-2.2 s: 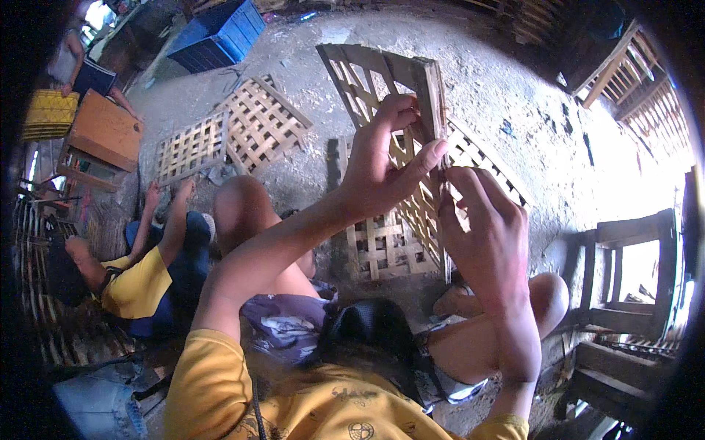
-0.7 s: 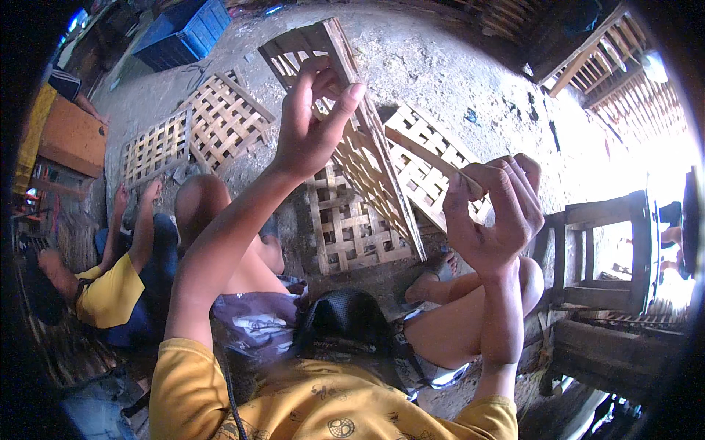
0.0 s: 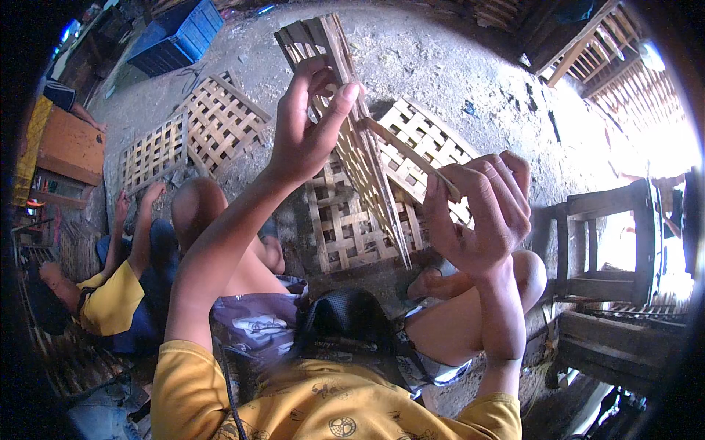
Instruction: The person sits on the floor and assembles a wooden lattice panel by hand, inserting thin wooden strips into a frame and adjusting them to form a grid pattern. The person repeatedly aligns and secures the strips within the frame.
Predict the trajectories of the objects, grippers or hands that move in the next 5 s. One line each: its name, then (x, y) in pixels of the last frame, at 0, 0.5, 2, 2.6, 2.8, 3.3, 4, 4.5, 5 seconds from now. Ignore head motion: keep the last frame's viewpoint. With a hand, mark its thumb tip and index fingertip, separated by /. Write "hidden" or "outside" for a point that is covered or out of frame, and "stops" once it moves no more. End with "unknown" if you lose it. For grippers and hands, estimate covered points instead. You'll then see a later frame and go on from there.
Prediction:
woven wooden lattice panel: (352, 146) (354, 148) (356, 152) (358, 152) (357, 154) (355, 148) (349, 148) (360, 157) (364, 165)
thin wooden strip: (412, 156) (411, 158) (409, 182) (408, 180) (401, 181) (394, 179) (394, 157) (388, 156) (407, 166)
left hand: (350, 90)/(347, 69) (354, 92)/(350, 68) (353, 94)/(354, 69) (354, 94)/(356, 67) (353, 93)/(355, 67) (348, 89)/(350, 70) (329, 85)/(330, 64) (364, 100)/(353, 72) (389, 113)/(370, 74)
right hand: (439, 174)/(443, 176) (431, 176)/(432, 175) (433, 196)/(436, 202) (431, 191)/(434, 197) (422, 193)/(425, 199) (411, 191)/(410, 193) (405, 170)/(409, 168) (396, 172)/(401, 172) (422, 175)/(418, 176)

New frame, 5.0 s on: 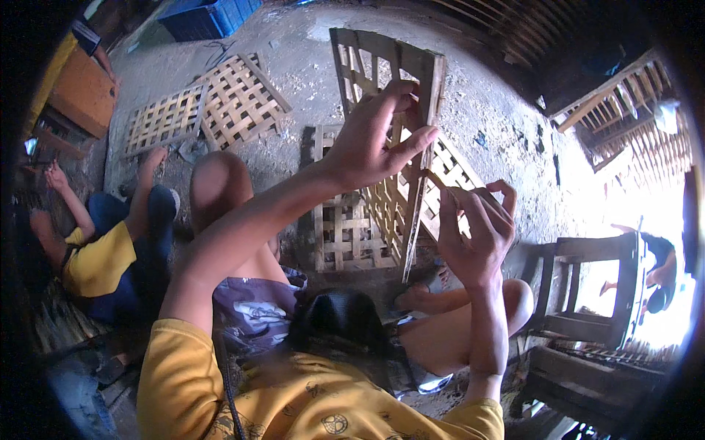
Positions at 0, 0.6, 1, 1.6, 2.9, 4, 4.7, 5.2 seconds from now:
woven wooden lattice panel: (401, 176) (404, 153) (382, 159) (390, 158) (388, 169) (385, 156) stops
thin wooden strip: (439, 185) (437, 184) (506, 237) (466, 197) (438, 192) (414, 188) (431, 181) (431, 195)
left hand: (433, 135)/(424, 95) (438, 161)/(433, 119) (414, 117)/(400, 96) (407, 122)/(406, 91) (413, 132)/(414, 101) (404, 114)/(405, 87) (400, 110)/(399, 80) (398, 103)/(395, 73)
right hand: (450, 195)/(447, 196) (438, 190)/(442, 196) (513, 243)/(511, 262) (463, 201)/(472, 195) (445, 203)/(453, 196) (424, 198)/(424, 186) (436, 193)/(440, 182) (434, 200)/(442, 193)

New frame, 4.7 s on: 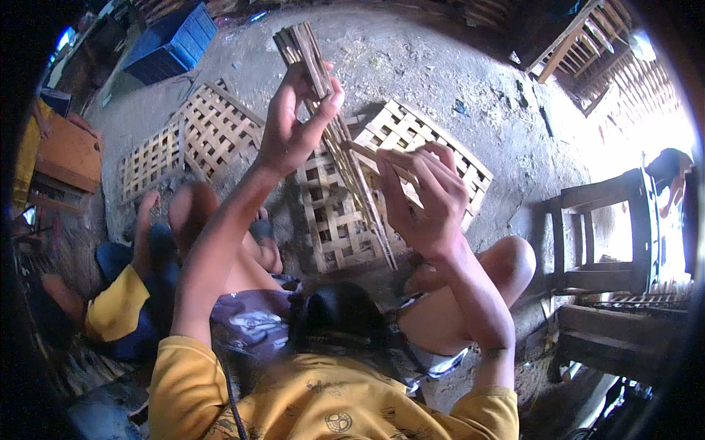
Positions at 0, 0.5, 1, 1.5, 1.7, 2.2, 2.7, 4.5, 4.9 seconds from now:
woven wooden lattice panel: (336, 145) (333, 143) (332, 143) (330, 143) (334, 148) (348, 162) (350, 163) (359, 183) (363, 172)
thin wooden strip: (378, 159) (383, 175) (373, 173) (375, 170) (388, 169) (398, 183) (397, 179) (401, 183) (426, 182)
left hand: (337, 98)/(331, 69) (333, 92)/(326, 64) (332, 95)/(327, 66) (331, 90)/(321, 65) (340, 98)/(324, 74) (369, 127)/(350, 99) (368, 126)/(349, 97) (382, 135)/(366, 107) (385, 127)/(364, 96)
right hand: (389, 170)/(386, 159) (390, 179)/(391, 169) (379, 181)/(380, 171) (388, 178)/(381, 167) (403, 178)/(396, 166) (418, 197)/(417, 191) (422, 202)/(418, 190) (419, 213)/(417, 191) (442, 203)/(443, 198)

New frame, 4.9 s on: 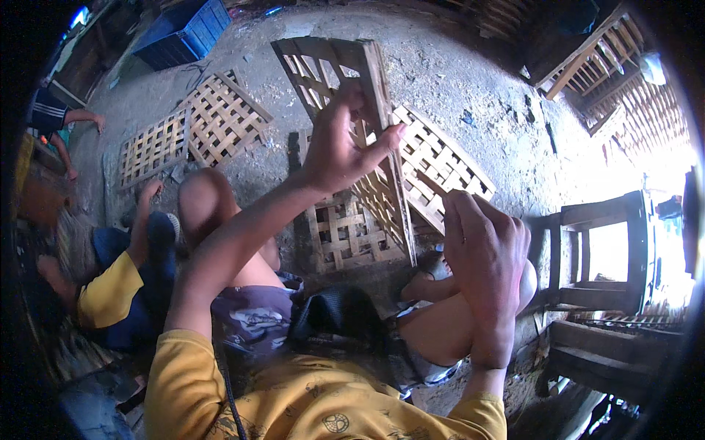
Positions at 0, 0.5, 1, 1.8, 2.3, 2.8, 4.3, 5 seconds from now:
woven wooden lattice panel: (377, 176) (377, 178) (372, 153) (374, 164) (376, 172) (359, 155) (353, 148) (354, 150)
thin wooden strip: (438, 190) (419, 183) (414, 189) (413, 204) (405, 193) (413, 170) (401, 189) (397, 191)
left hand: (403, 133)/(384, 100) (404, 139)/(387, 111) (411, 152)/(392, 124) (391, 128)/(373, 103) (395, 136)/(376, 105) (390, 119)/(366, 86) (365, 105)/(357, 74) (365, 106)/(366, 72)
right hand: (453, 212)/(454, 208) (442, 209)/(440, 202) (430, 221)/(433, 205) (453, 221)/(470, 162) (414, 190)/(433, 148) (420, 184)/(431, 191) (413, 200)/(414, 199) (412, 205)/(412, 202)

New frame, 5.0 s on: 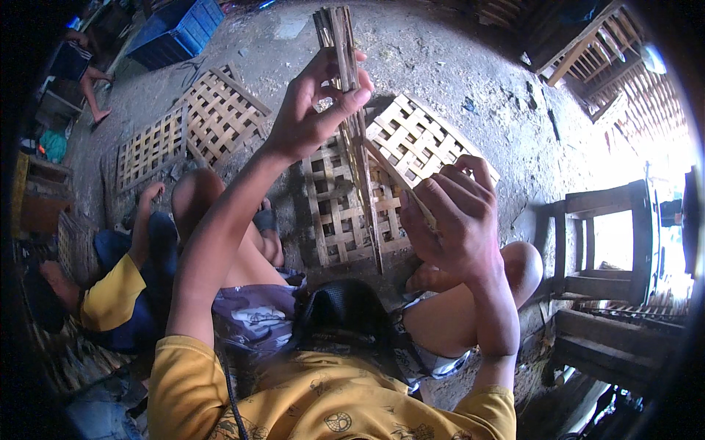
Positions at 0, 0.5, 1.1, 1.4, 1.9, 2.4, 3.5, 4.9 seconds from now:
woven wooden lattice panel: (352, 141) (362, 153) (378, 146) (360, 139) (357, 143) (358, 142) (365, 159) (338, 134)
thin wooden strip: (400, 183) (396, 177) (405, 195) (422, 219) (401, 182) (393, 172) (403, 157) (405, 156)
left hand: (363, 95)/(363, 60) (377, 108)/(371, 63) (407, 147)/(411, 120) (369, 89)/(376, 52) (364, 94)/(369, 52) (366, 91)/(374, 60) (389, 110)/(366, 83) (340, 65)/(321, 52)
right hand: (415, 197)/(416, 194) (390, 200)/(397, 201) (406, 196)/(414, 206) (426, 217)/(442, 240) (408, 189)/(417, 198) (404, 185)/(410, 193) (421, 184)/(419, 169) (425, 181)/(424, 172)

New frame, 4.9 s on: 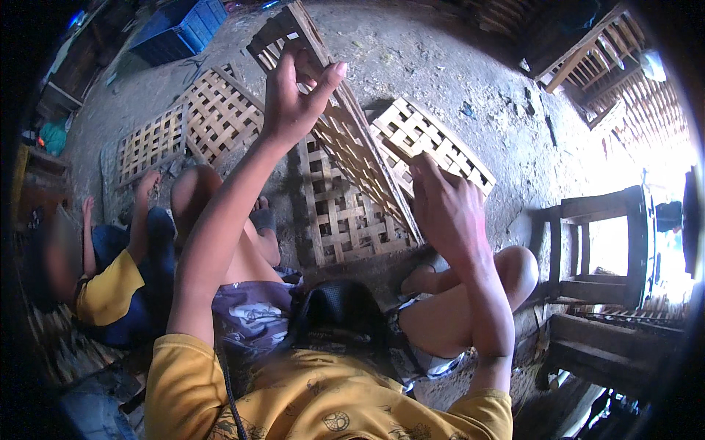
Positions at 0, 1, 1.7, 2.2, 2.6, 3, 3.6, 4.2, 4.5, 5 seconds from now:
woven wooden lattice panel: (339, 134) (341, 133) (331, 129) (341, 129) (343, 130) (342, 135) (338, 131) (353, 132) stops
thin wooden strip: (404, 157) (396, 157) (421, 203) (411, 168) (398, 158) (399, 160) (420, 205) hidden hidden hidden
left hand: (344, 67)/(325, 53) (347, 69)/(325, 56) (320, 48)/(298, 47) (341, 53)/(320, 48) (344, 57)/(324, 50) (344, 57)/(326, 47) (328, 45)/(315, 28) (348, 48)/(338, 45) (347, 50)/(335, 46) (359, 44)/(346, 45)
right hand: (423, 182)/(422, 173) (413, 187)/(410, 155) (428, 213)/(427, 198) (425, 190)/(426, 182) (409, 192)/(410, 157) (413, 188)/(410, 164) (430, 211)/(430, 204) (418, 204)/(404, 162) (415, 203)/(401, 163) (422, 205)/(405, 169)

